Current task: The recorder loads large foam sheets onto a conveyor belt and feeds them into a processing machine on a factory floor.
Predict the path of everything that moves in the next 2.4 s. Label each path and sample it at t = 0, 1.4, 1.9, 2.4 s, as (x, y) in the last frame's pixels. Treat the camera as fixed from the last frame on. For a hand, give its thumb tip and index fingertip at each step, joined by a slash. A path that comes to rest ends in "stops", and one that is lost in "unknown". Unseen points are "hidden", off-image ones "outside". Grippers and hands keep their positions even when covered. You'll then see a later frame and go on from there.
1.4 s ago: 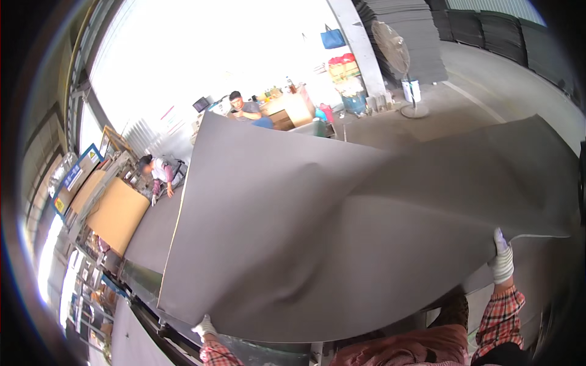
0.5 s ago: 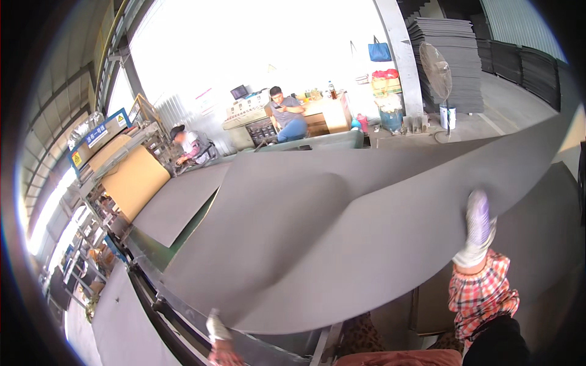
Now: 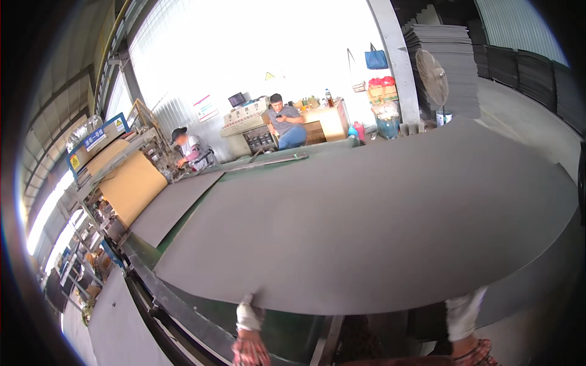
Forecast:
large grey foam sheet: (357, 224) (288, 209) stops
large grey foam sheet: (540, 274) (482, 257) (492, 248) (488, 256)
left hand: (250, 294)/(254, 292) (383, 340)/(381, 331) (428, 309)/(425, 305) (429, 318)/(425, 320)
right hand: (486, 285)/(468, 269) (451, 326)/(446, 334) (462, 310)/(456, 317) (443, 329)/(429, 337)

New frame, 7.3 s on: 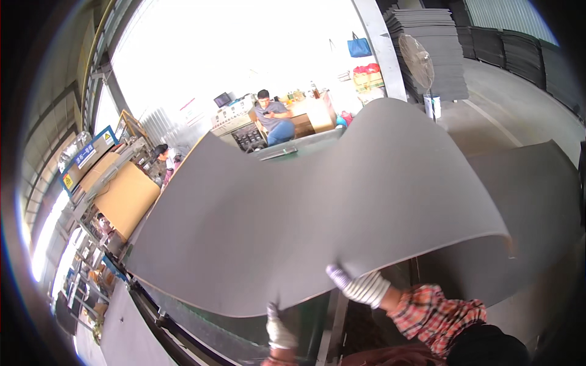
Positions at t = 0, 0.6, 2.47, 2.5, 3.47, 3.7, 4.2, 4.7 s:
large grey foam sheet: (311, 220) (277, 221) (156, 229) stops
large grey foam sheet: (531, 201) (531, 201) (491, 209) (490, 212) (337, 236) (316, 226) (321, 223) (351, 235)
left hand: (268, 303)/(278, 300) (273, 285)/(274, 285) (447, 315)/(441, 297) (444, 316)/(440, 300) (198, 301)/(190, 308) (221, 313)/(225, 317) (246, 312)/(258, 304) (253, 307)/(258, 304)
right hand: (336, 275)/(342, 269) (385, 272)/(386, 266) (476, 280)/(479, 281) (474, 286)/(475, 289) (508, 266)/(513, 252) (507, 206)/(514, 186) (451, 223)/(437, 210) (465, 280)/(451, 275)

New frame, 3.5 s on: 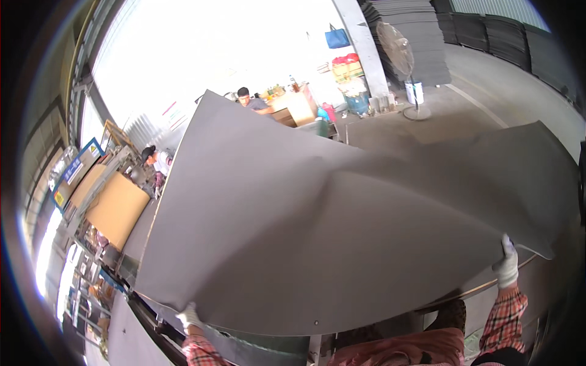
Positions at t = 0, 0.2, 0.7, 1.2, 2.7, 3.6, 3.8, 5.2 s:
large grey foam sheet: (320, 229) (299, 221) (304, 217) (336, 227) (203, 216) stops
large grey foam sheet: (522, 169) (522, 169) (522, 169) (522, 169) (465, 225) (461, 199) (456, 191) (287, 231)
left hand: (192, 303)/(186, 311) (216, 313)/(220, 317) (236, 310)/(247, 301) (244, 305)/(250, 301) (386, 335)/(387, 325) (406, 288)/(411, 278) (372, 218)/(365, 220) (253, 297)/(258, 293)
right hand: (499, 252)/(504, 238) (494, 192)/(501, 170) (428, 212)/(414, 199) (454, 269)/(439, 264) (439, 295)/(435, 304) (448, 270)/(448, 274) (513, 244)/(502, 245) (344, 305)/(343, 285)

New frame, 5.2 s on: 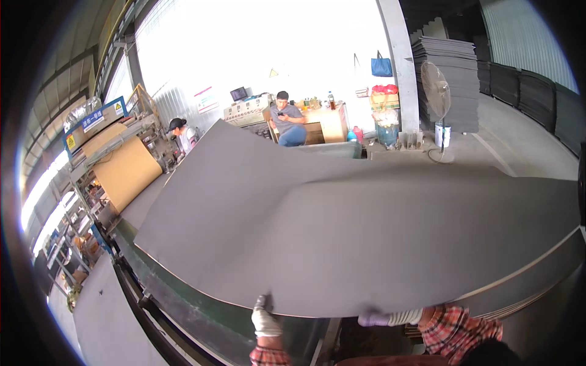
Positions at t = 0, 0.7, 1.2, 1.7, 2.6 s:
large grey foam sheet: (330, 233) (323, 233) (361, 235) stops
large grey foam sheet: (540, 279) (540, 279) (475, 265) (476, 254) (455, 190)
left hand: (266, 293)/(272, 290) (260, 288)/(246, 281) outside/(400, 359) (428, 317)/(421, 313) (175, 229)/(181, 236)
right hand: (378, 314)/(378, 296) (376, 318)/(367, 320) (422, 340)/(418, 340) (453, 305)/(449, 308) (525, 230)/(519, 227)

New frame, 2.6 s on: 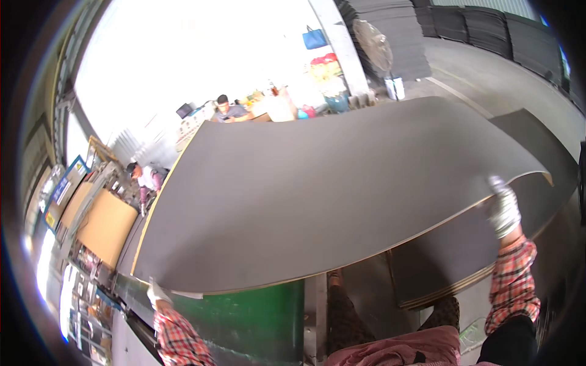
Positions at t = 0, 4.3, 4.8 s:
large grey foam sheet: (330, 197) hidden (135, 245)
large grey foam sheet: (467, 242) (273, 229) (261, 231)
left hand: (154, 274)/(162, 278) (271, 306)/(289, 295) (260, 293)/(263, 291)
right hand: (497, 181)/(489, 178) (321, 288)/(312, 280) (415, 254)/(407, 255)

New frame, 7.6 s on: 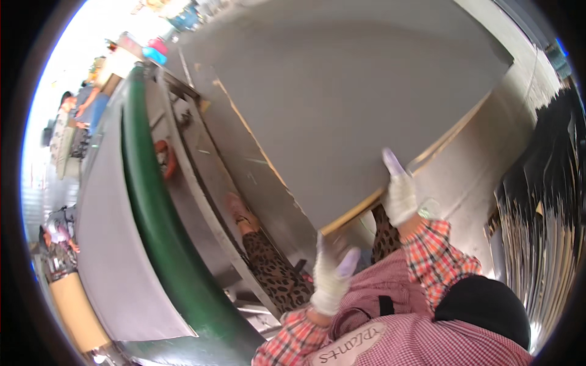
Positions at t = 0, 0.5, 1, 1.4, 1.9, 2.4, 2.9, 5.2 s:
large grey foam sheet: (348, 105) hidden (141, 285) (120, 289) (119, 274) (120, 282) (167, 215) (85, 319)
large grey foam sheet: hidden (445, 286) (445, 286) (445, 286) (445, 286) (445, 286) (445, 286) (92, 319)
left hand: (349, 248)/(332, 230) (88, 252)/(94, 242) (184, 334)/(185, 331) (199, 308)/(199, 305) (178, 300)/(178, 296) (209, 304)/(212, 301) (216, 323)/(203, 316) (111, 333)/(113, 325)
right hand: (391, 162)/(388, 152) (494, 106)/(471, 107) (436, 118)/(412, 104) (356, 178)/(331, 169) (364, 180)/(357, 156) (274, 262)/(261, 247) (290, 250)/(285, 242) (498, 109)/(479, 101)

